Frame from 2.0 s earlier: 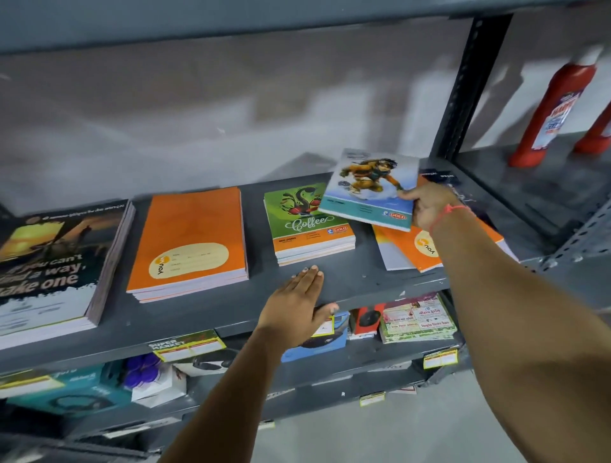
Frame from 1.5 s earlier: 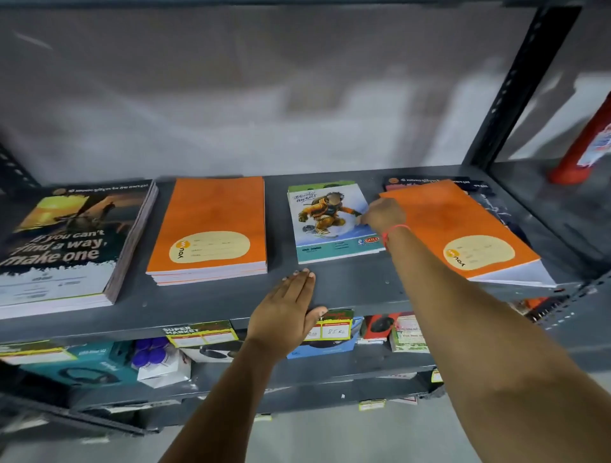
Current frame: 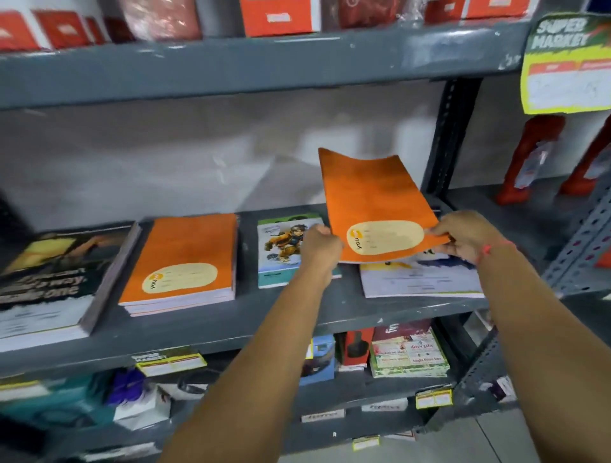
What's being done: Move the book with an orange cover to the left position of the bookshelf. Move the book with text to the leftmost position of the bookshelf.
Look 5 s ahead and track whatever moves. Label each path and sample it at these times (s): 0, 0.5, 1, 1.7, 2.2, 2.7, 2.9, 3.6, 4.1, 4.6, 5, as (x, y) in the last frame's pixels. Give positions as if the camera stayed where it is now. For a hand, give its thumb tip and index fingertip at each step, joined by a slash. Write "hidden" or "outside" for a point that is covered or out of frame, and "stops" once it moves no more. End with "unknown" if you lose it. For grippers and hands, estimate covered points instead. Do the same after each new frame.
orange notebook with oval label: (376, 206) (169, 241) (170, 262) (179, 261) stops
"Present is a gift" notebook: (420, 267) (420, 267) (420, 267) (404, 247) (411, 250) (410, 253) (409, 253) (337, 219) (79, 251) (73, 278) (70, 277)
left hand: (339, 245)/(342, 241) (127, 281)/(118, 275) (115, 293)/(114, 297) (372, 290)/(371, 302) (367, 292)/(372, 289) (368, 300)/(372, 290) (366, 302)/(369, 290) (277, 270)/(273, 262) outside outside outside
right hand: (425, 234)/(430, 229) (215, 260)/(217, 257) (213, 266)/(229, 264) (439, 270)/(450, 272) (468, 282)/(474, 283) (465, 287)/(464, 287) (466, 290)/(464, 284) (389, 253)/(395, 246) (87, 280)/(85, 274) (58, 315)/(71, 315) (83, 270)/(94, 271)

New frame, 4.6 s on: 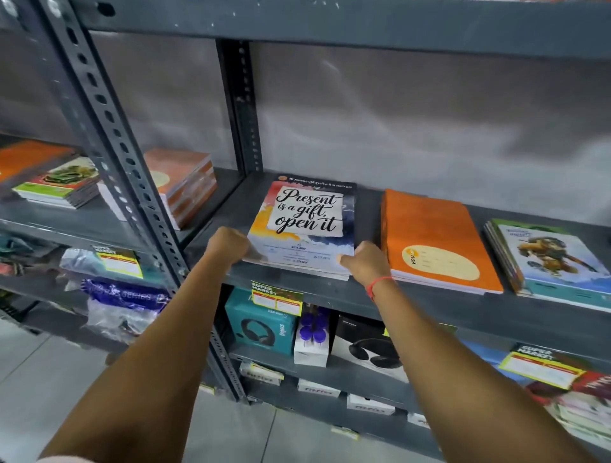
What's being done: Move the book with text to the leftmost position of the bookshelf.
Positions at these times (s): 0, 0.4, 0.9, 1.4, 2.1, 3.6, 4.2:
"Present is a gift" notebook: outside outside outside outside outside (305, 218) (303, 220)
left hand: (250, 239)/(240, 246) (290, 206)/(291, 212) outside/(609, 288) outside outside (250, 247)/(256, 241) (248, 244)/(245, 236)
right hand: (337, 254)/(351, 259) (387, 224)/(384, 226) outside outside outside (340, 248)/(346, 247) (347, 253)/(362, 248)

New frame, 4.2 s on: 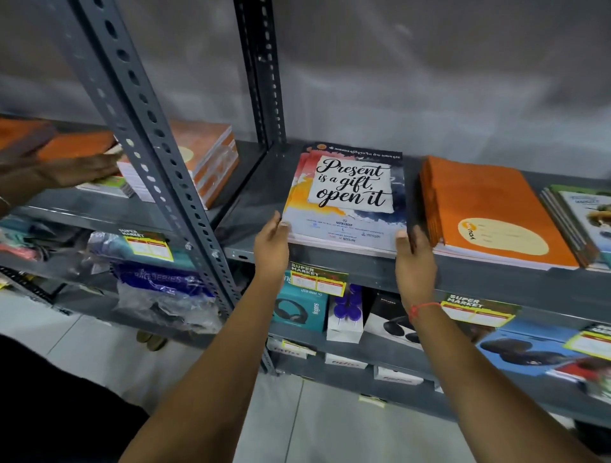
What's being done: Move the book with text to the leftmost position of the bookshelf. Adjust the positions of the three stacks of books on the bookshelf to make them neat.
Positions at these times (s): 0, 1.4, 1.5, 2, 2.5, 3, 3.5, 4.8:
left hand: (287, 224)/(281, 214) (287, 234)/(278, 214) (288, 233)/(279, 215) (286, 232)/(279, 217) (285, 228)/(279, 215) (452, 242)/(437, 222) (460, 252)/(441, 225) (453, 238)/(436, 226)
right hand: (398, 230)/(411, 224) (384, 246)/(399, 222) (384, 245)/(399, 223) (386, 241)/(397, 223) (393, 245)/(397, 226) (580, 250)/(589, 240) (553, 267)/(572, 238) (556, 255)/(565, 236)

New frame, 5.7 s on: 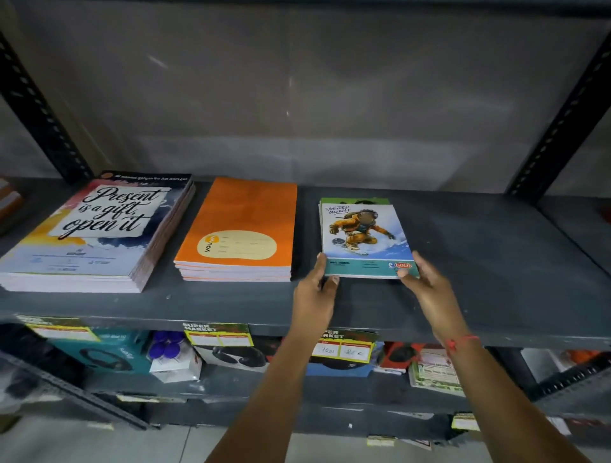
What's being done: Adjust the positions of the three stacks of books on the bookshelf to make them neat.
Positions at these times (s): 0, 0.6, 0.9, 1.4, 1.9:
left hand: (334, 274)/(322, 249) (331, 267)/(322, 254) (330, 264)/(324, 253) (328, 262)/(325, 255) (324, 261)/(323, 252)

